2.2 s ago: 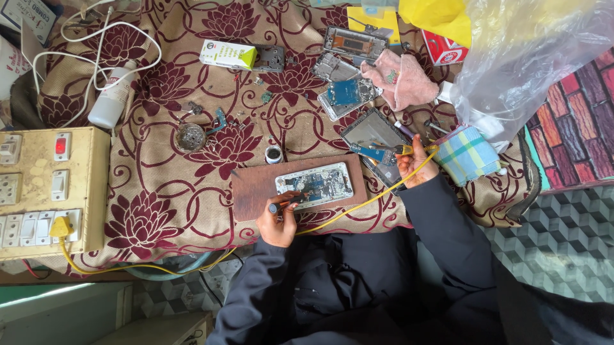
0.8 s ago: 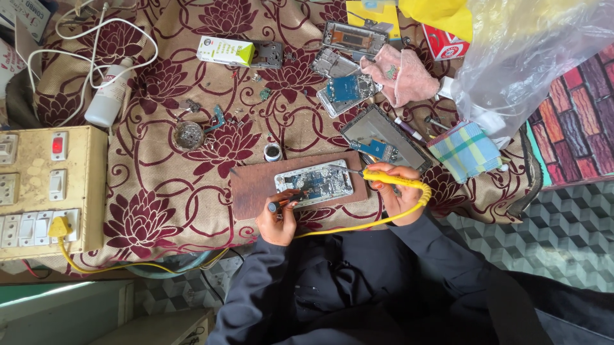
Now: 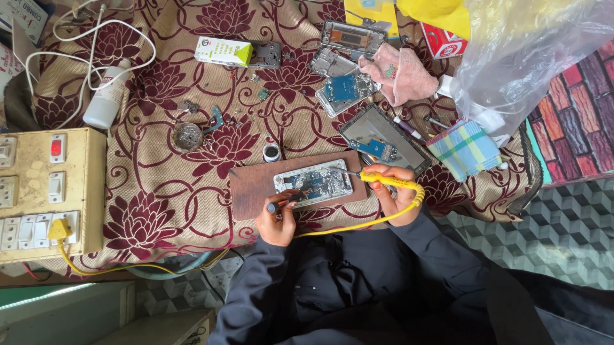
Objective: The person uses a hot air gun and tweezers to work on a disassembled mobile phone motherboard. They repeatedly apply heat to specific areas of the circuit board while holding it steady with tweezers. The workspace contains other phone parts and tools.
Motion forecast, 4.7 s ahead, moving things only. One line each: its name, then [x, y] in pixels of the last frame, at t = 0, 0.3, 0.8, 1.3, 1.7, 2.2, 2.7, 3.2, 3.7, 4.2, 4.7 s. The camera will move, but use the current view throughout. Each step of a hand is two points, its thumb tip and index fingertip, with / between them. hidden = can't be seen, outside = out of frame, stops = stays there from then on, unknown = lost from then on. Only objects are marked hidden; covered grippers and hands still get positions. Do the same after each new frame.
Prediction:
yellow soldering iron: [377, 178] [377, 182] [376, 186] [372, 186] [374, 186] [372, 189] [372, 191] stops
right hand: [375, 184]/[387, 176] [389, 189]/[385, 179] [388, 193]/[387, 184] [382, 193]/[383, 183] [379, 190]/[383, 181] [380, 195]/[381, 184] [379, 197]/[382, 186] [375, 202]/[377, 188] stops

